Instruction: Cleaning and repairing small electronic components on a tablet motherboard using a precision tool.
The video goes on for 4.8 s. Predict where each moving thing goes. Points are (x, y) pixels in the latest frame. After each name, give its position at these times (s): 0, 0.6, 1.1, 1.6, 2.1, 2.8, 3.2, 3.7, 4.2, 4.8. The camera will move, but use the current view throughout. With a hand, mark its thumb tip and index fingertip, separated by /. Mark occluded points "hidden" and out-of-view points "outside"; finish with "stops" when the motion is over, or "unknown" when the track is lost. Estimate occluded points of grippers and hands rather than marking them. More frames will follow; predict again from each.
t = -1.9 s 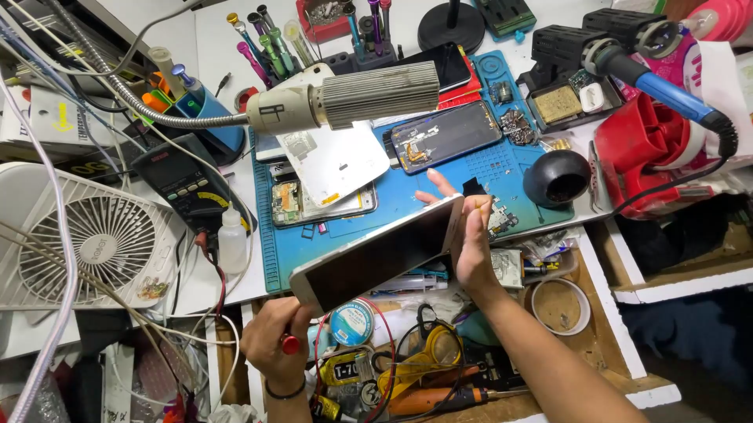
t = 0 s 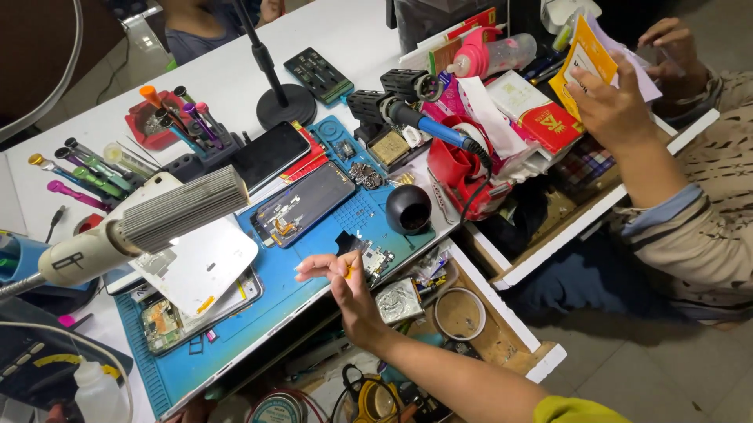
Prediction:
white tablet: (253, 350) (257, 358) (266, 356) (246, 359) (270, 355) (261, 357) (258, 355) (256, 361) (255, 357) (239, 354)
small yellow tool: (348, 270) (342, 271) (338, 271) (334, 270) (347, 276) (347, 290) (344, 291) (344, 287) (337, 275) (329, 277)
right hand: (340, 277)/(336, 279) (344, 267)/(330, 273) (340, 274)/(335, 272) (320, 275)/(325, 281) (356, 281)/(328, 304) (324, 305)/(339, 293) (316, 306)/(340, 292) (332, 294)/(339, 294) (336, 283)/(335, 285) (316, 280)/(309, 288)

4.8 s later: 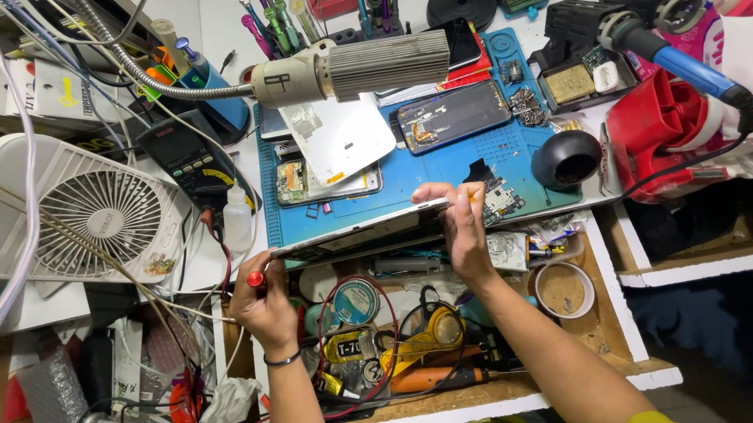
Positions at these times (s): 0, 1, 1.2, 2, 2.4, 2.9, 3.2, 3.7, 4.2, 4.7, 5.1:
white tablet: (362, 234) (363, 241) (365, 243) (362, 243) (364, 240) (364, 237) (364, 237) (359, 233) (358, 228) (362, 220) (365, 218)
red precision screwdriver: (255, 281) (181, 360) (285, 271) (370, 247) (383, 266) (390, 266) (392, 261) (365, 239) (366, 226) (366, 243) (370, 234)
small yellow tool: (473, 197) (478, 217) (475, 219) (478, 220) (480, 218) (479, 219) (479, 218) (475, 209) (471, 206) stops
left hand: (275, 261)/(271, 252) (187, 356)/(174, 351) (279, 265)/(225, 232) (393, 241)/(344, 250) (390, 259)/(420, 237) (413, 248)/(420, 244) (417, 246)/(405, 244) (391, 239)/(330, 242) (395, 218)/(337, 232) (399, 220)/(390, 218) (404, 212)/(396, 208)
right hand: (462, 194)/(446, 201) (452, 212)/(466, 219) (450, 214)/(464, 220) (450, 217)/(466, 222) (452, 217)/(469, 221) (451, 216)/(470, 220) (451, 215)/(468, 220) (451, 211)/(465, 214) (452, 209)/(464, 212) stops

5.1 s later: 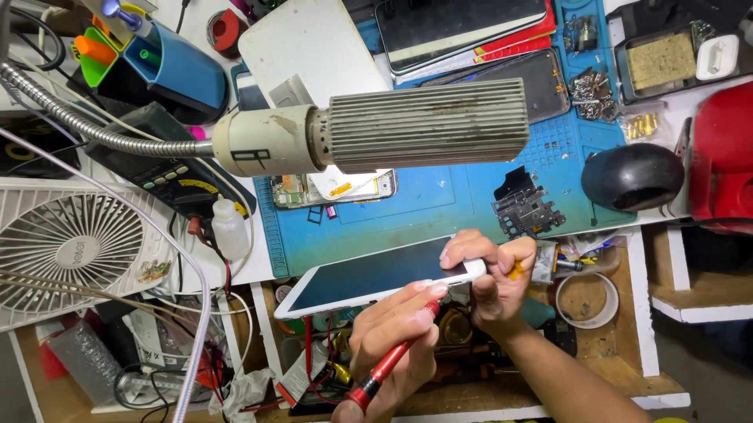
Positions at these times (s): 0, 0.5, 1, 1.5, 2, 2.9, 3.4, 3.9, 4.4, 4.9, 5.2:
white tablet: (379, 276) (376, 275) (372, 271) (376, 290) (374, 283) (375, 276) (372, 277) (369, 291) (366, 300) stops
red precision screwdriver: (389, 360) (395, 344) (396, 339) (396, 377) (396, 363) (399, 350) (397, 347) (398, 355) (404, 342) (405, 349) (407, 349)
small yellow tool: (515, 270) (516, 267) (523, 297) (521, 275) (519, 273) (519, 269) (517, 268) (516, 278) (514, 284) stops
left hand: (432, 327)/(422, 317) (432, 317)/(361, 377) (431, 310)/(370, 369) (436, 341)/(381, 387) (436, 324)/(363, 404) (440, 322)/(435, 314) (430, 319)/(371, 378) (435, 333)/(372, 375) (432, 328)/(368, 361) (437, 333)/(373, 368) (442, 330)/(382, 368)
right hand: (486, 281)/(498, 268) (489, 271)/(501, 265) (485, 287)/(515, 288) (490, 287)/(501, 271) (491, 280)/(491, 267) (486, 273)/(470, 267) (486, 274)/(469, 266) (487, 281)/(502, 271) (487, 286)/(500, 276) stops

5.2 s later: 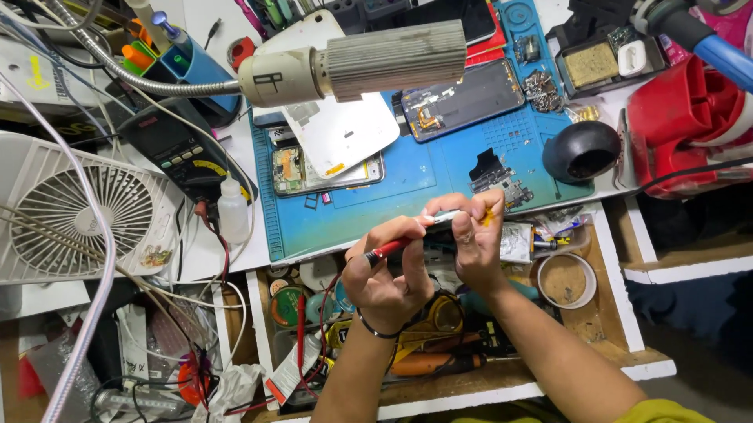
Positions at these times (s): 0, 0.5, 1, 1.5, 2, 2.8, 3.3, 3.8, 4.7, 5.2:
red precision screwdriver: (391, 247) (395, 255) (395, 255) (403, 253) (397, 252) (427, 231) (408, 236) (412, 247) (417, 239) (418, 241)
left hand: (421, 239)/(369, 253) (423, 247)/(373, 260) (422, 247)/(371, 258) (430, 246)/(403, 249) (425, 248)/(394, 251) (438, 232)/(442, 216) (426, 240)/(391, 237) (436, 246)/(402, 252) (435, 245)/(401, 241) (435, 245)/(405, 243)

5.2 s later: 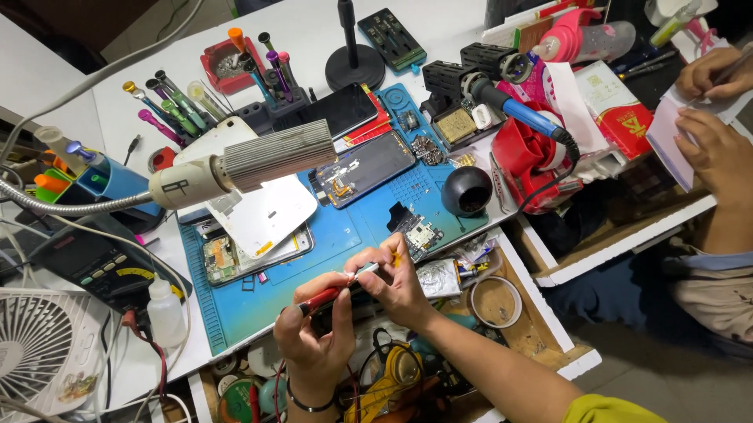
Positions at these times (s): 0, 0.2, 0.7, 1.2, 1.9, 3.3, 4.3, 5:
red precision screwdriver: (324, 297) (323, 297) (325, 299) (324, 299) (325, 303) (325, 303) (319, 301) (306, 312)
left hand: (345, 298)/(306, 301) (347, 298)/(308, 302) (348, 299)/(305, 305) (348, 300)/(303, 307) (348, 300)/(305, 307) (349, 301)/(315, 312) (344, 300)/(297, 311) (332, 304)/(285, 319)

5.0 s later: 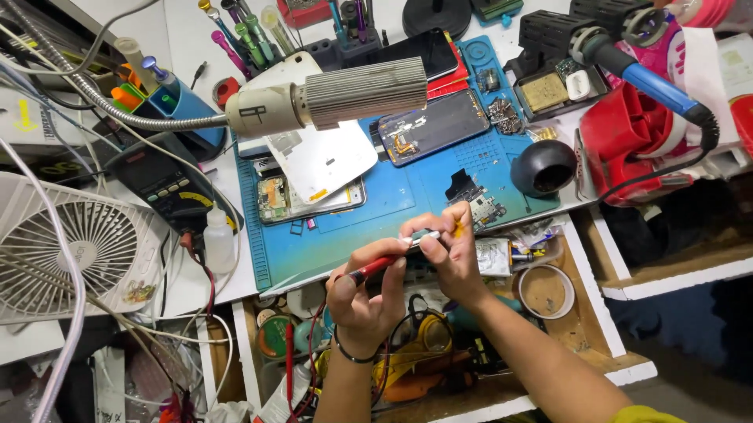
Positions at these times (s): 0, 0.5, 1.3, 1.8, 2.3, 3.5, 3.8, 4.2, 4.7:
red precision screwdriver: (374, 267) (383, 264) (395, 255) stops
left hand: (397, 263)/(357, 270) (404, 262)/(364, 273) (409, 256)/(384, 259) (407, 254)/(381, 263) (409, 255)/(383, 261) (413, 253)/(392, 260) (415, 254)/(395, 260) (417, 256)/(397, 263) (415, 254)/(389, 261)

